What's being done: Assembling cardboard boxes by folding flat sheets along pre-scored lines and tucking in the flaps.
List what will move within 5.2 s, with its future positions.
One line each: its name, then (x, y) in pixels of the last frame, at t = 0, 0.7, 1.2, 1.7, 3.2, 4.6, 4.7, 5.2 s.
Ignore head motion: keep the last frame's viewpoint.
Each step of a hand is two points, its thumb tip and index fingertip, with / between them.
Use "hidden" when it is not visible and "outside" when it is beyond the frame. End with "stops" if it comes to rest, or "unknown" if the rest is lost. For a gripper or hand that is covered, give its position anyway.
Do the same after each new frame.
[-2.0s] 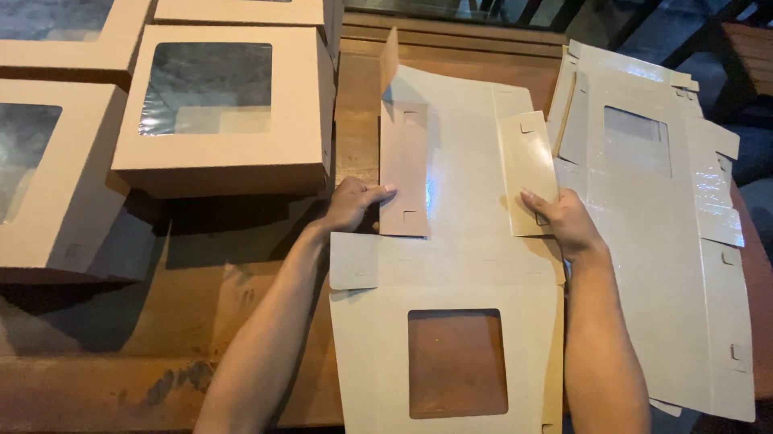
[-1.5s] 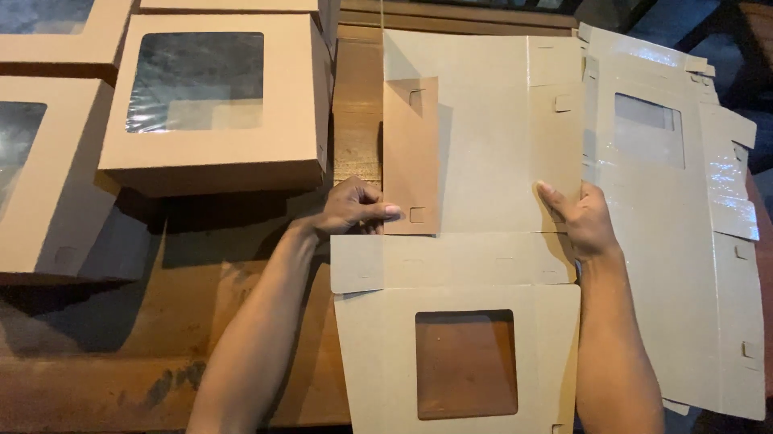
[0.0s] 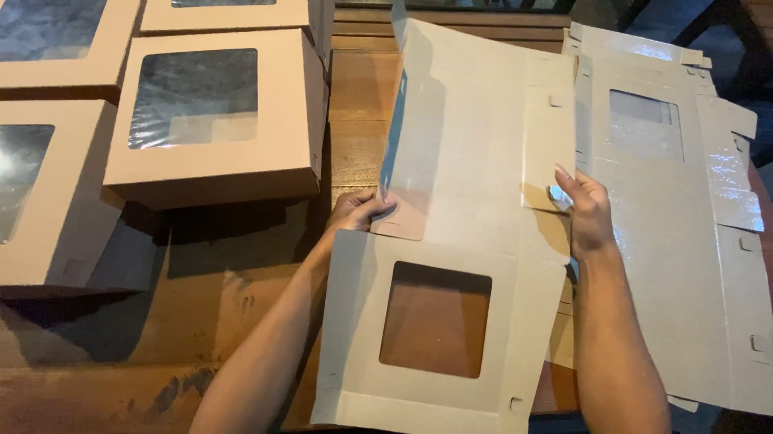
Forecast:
flat cardboard box blank with window: (459, 227) (458, 227) (466, 221) (479, 207) (454, 190) (467, 167) (467, 165) (455, 147)
left hand: (387, 201)/(385, 203) (386, 200)/(382, 215) (391, 211)/(382, 225) (397, 202)/(403, 226) (401, 202)/(400, 190) (422, 236)/(419, 250) (418, 227)/(419, 238) (398, 221)/(396, 237)
right hand: (554, 174)/(548, 176) (542, 177)/(539, 163) (553, 176)/(551, 160) (576, 172)/(578, 155) (565, 180)/(561, 162) (577, 170)/(597, 152) (574, 170)/(586, 153) (536, 193)/(543, 171)

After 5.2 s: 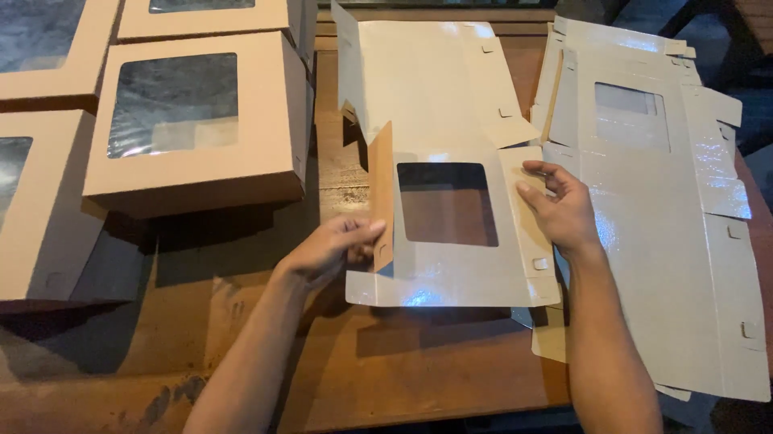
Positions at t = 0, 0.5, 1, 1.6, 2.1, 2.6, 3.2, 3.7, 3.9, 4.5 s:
flat cardboard box blank with window: (437, 145) (443, 141) (445, 133) (446, 136) (464, 128) (468, 130) (472, 125) (472, 132) (473, 128) (458, 155)
left hand: (382, 222)/(382, 237) (381, 232)/(374, 252) (382, 245)/(384, 265) (374, 248)/(384, 246) (394, 238)/(387, 247) (391, 229)/(380, 250) (387, 226)/(374, 241) (368, 225)/(351, 173) (354, 212)/(344, 172) (338, 201)/(333, 177)
right hand: (520, 188)/(527, 165) (528, 181)/(532, 163) (529, 180)/(533, 164) (527, 182)/(530, 168) (540, 177)/(543, 163) (542, 174)/(546, 161) (544, 174)/(548, 162) (546, 184)/(548, 174) (544, 182)/(547, 169) (522, 213)/(520, 201)

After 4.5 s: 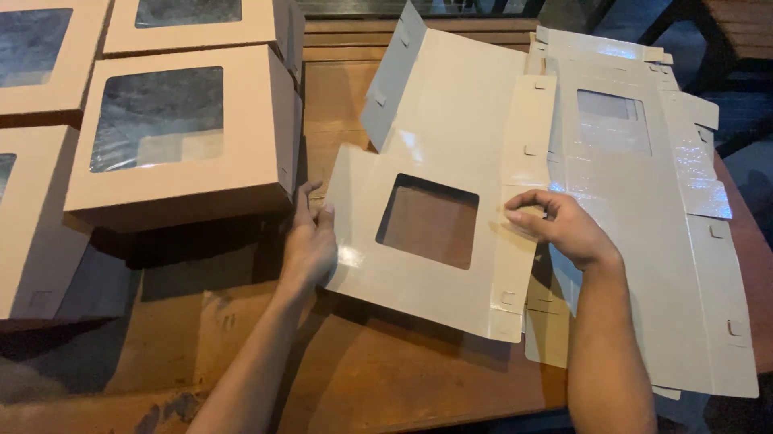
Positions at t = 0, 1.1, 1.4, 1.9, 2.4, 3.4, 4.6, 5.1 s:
flat cardboard box blank with window: (447, 162) (444, 173) (439, 181) (433, 185) (431, 185) (430, 186) (432, 186) (431, 172)
left hand: (329, 210)/(323, 186) (384, 247)/(363, 195) (389, 261)/(378, 213) (401, 241)/(381, 224) (403, 242)/(381, 209) (416, 276)/(378, 222) (429, 351)/(395, 254) (404, 341)/(392, 254)
right hand: (511, 217)/(509, 205) (489, 212)/(509, 184) (483, 220)/(501, 192) (477, 216)/(497, 192) (465, 219)/(497, 190) (454, 219)/(483, 180) (453, 217)/(481, 181) (467, 210)/(491, 175)

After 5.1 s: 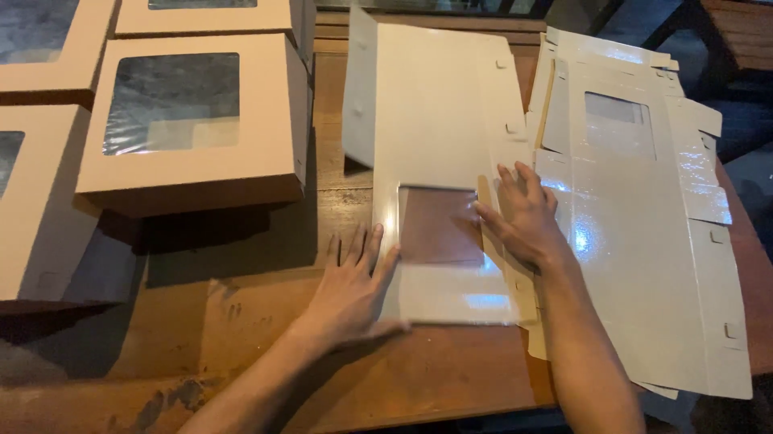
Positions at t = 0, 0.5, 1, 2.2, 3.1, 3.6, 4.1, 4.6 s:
flat cardboard box blank with window: (440, 166) (438, 141) (438, 142) (436, 140) stops
left hand: (408, 333)/(398, 247) (416, 316)/(377, 238) (405, 298)/(375, 236) (374, 252)/(358, 229) (365, 241)/(374, 258) (368, 245)/(365, 282) (360, 242)/(359, 278) (366, 247)/(357, 281)
right hand: (474, 205)/(498, 172) (461, 211)/(484, 178) (464, 210)/(485, 177) (463, 211)/(481, 179) (456, 214)/(477, 178) stops

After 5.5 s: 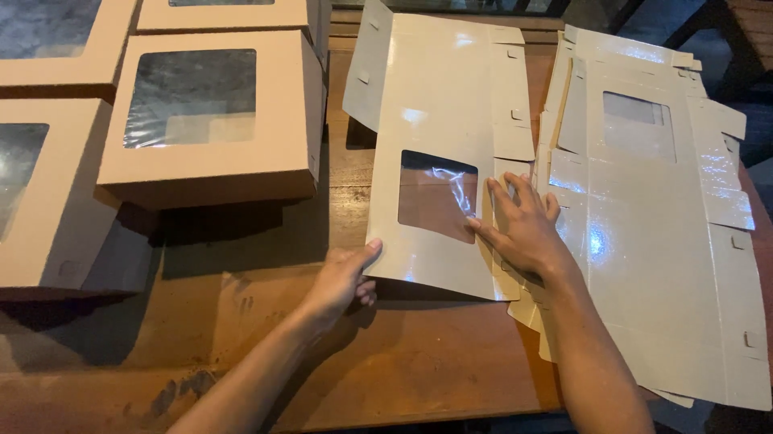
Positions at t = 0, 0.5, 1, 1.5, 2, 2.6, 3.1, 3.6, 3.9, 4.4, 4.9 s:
flat cardboard box blank with window: (443, 139) (444, 136) (443, 139) (445, 142) (447, 139) (439, 162) (440, 164) (442, 161) (447, 156) (538, 182) (451, 276)
left hand: (380, 241)/(375, 274) (360, 223)/(376, 264) (362, 237)/(332, 219) (362, 231)/(359, 226) (369, 232)/(368, 234) (373, 266)/(346, 244) (408, 253)/(384, 217) (383, 144)/(357, 117) (387, 122)/(394, 109) (605, 158)/(615, 138) (368, 149)/(374, 134)
right hand: (468, 220)/(487, 182) (469, 217)/(489, 182) (470, 218)/(491, 183) (472, 218)/(492, 181) (475, 221)/(497, 182) (485, 219)/(506, 183) (493, 206)/(520, 172) (493, 205)/(521, 171) (497, 204)/(526, 170) (605, 163)/(581, 149) (677, 180)/(668, 141)

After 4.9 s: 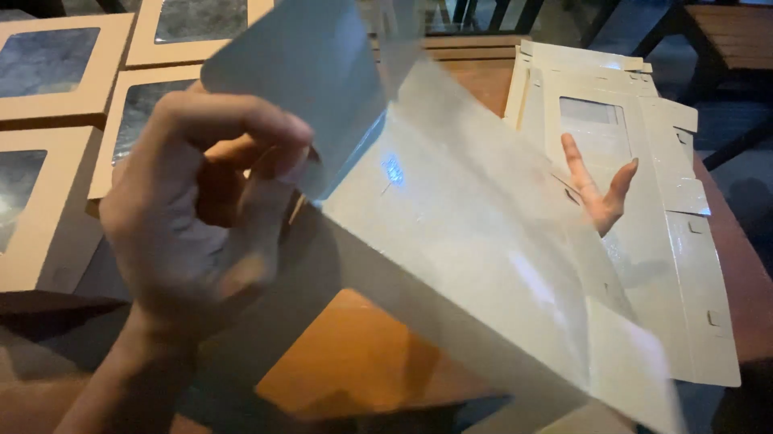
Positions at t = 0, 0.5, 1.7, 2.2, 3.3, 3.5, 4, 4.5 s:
flat cardboard box blank with window: (417, 271) (467, 241) (501, 211) (472, 184) (466, 183) (464, 183) (461, 183) (458, 184)
left hand: (294, 148)/(289, 133) (386, 203)/(398, 179) (401, 311)/(383, 244) (353, 252)/(343, 224) (333, 239)/(322, 214) (342, 245)/(323, 211) (346, 254)/(324, 218) (348, 255)/(316, 211)
right hand: (631, 174)/(620, 140) (672, 192)/(699, 163) (667, 219)/(682, 223) (627, 218)/(670, 212) (357, 266)/(363, 202) (359, 263)/(361, 203) (371, 287)/(367, 200) (401, 243)/(358, 218)

